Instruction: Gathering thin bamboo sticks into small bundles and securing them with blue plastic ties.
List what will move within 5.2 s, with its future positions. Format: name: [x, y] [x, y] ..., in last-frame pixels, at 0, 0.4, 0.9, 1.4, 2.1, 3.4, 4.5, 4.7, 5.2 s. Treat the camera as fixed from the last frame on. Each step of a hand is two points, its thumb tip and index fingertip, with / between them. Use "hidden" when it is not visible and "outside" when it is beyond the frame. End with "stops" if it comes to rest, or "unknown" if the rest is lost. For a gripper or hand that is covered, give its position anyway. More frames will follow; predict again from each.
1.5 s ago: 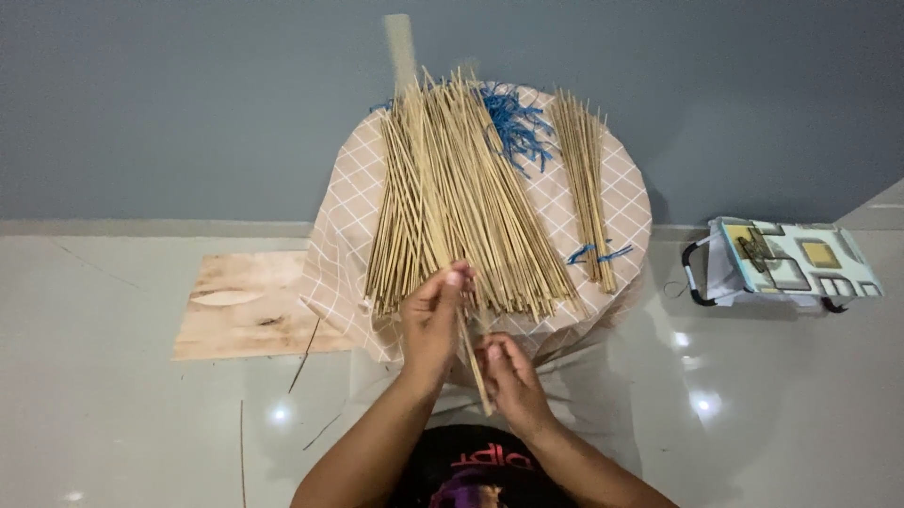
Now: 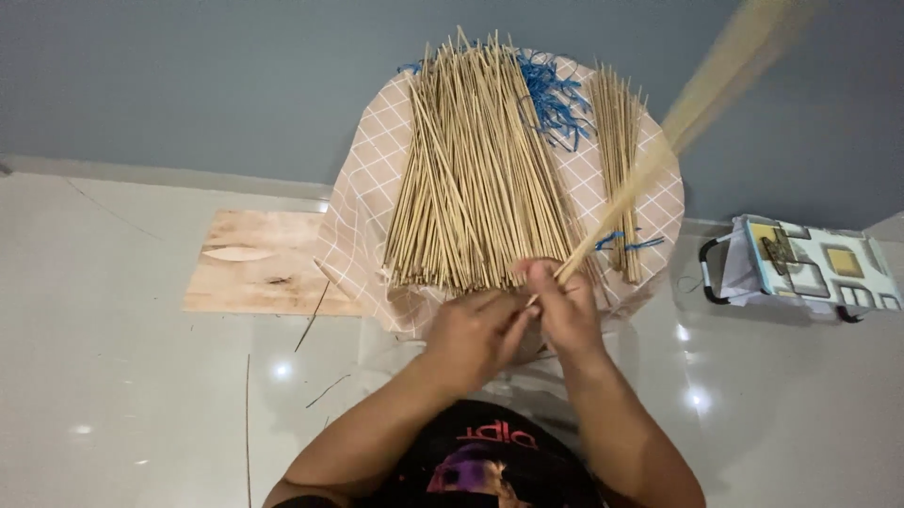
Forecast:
small bunch of thin bamboo sticks: [657, 158] [777, 185] [693, 126] [664, 124] [692, 175] [761, 178] [729, 166] [733, 160] [725, 157]
left hand: [526, 314]/[527, 307] [507, 321]/[489, 345] [500, 299]/[506, 321] [501, 305]/[514, 319] [534, 352]/[538, 379] [447, 222]/[439, 230] [444, 248]/[429, 256] [436, 239]/[423, 250] [410, 248]/[411, 251]
right hand: [535, 266]/[518, 267] [707, 187]/[666, 194] [610, 227]/[589, 246] [601, 232]/[583, 250] [535, 286]/[522, 294] [614, 236]/[601, 276] [608, 248]/[591, 265] [611, 244]/[594, 264] [619, 252]/[603, 263]

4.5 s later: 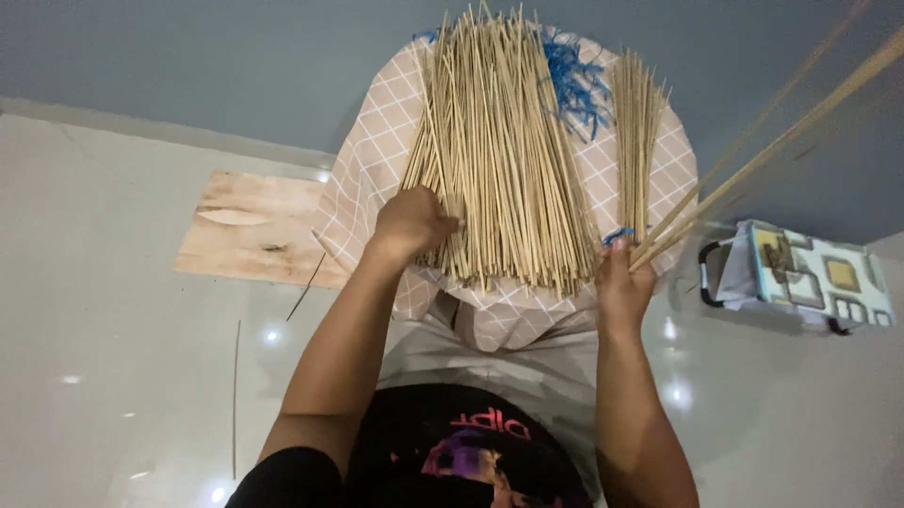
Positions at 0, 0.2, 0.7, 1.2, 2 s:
small bunch of thin bamboo sticks: [756, 162] [760, 157] [753, 152] [727, 285] [759, 201]
thin bamboo stick: hidden hidden [429, 95] [550, 101] hidden
left hand: [453, 227]/[437, 235] [446, 218]/[431, 228] [421, 223]/[420, 228] [484, 262]/[498, 267] [465, 247]/[441, 274]
right hand: [621, 239]/[601, 255] [624, 236]/[604, 254] [632, 244]/[615, 254] [597, 256]/[576, 256] [651, 234]/[636, 254]

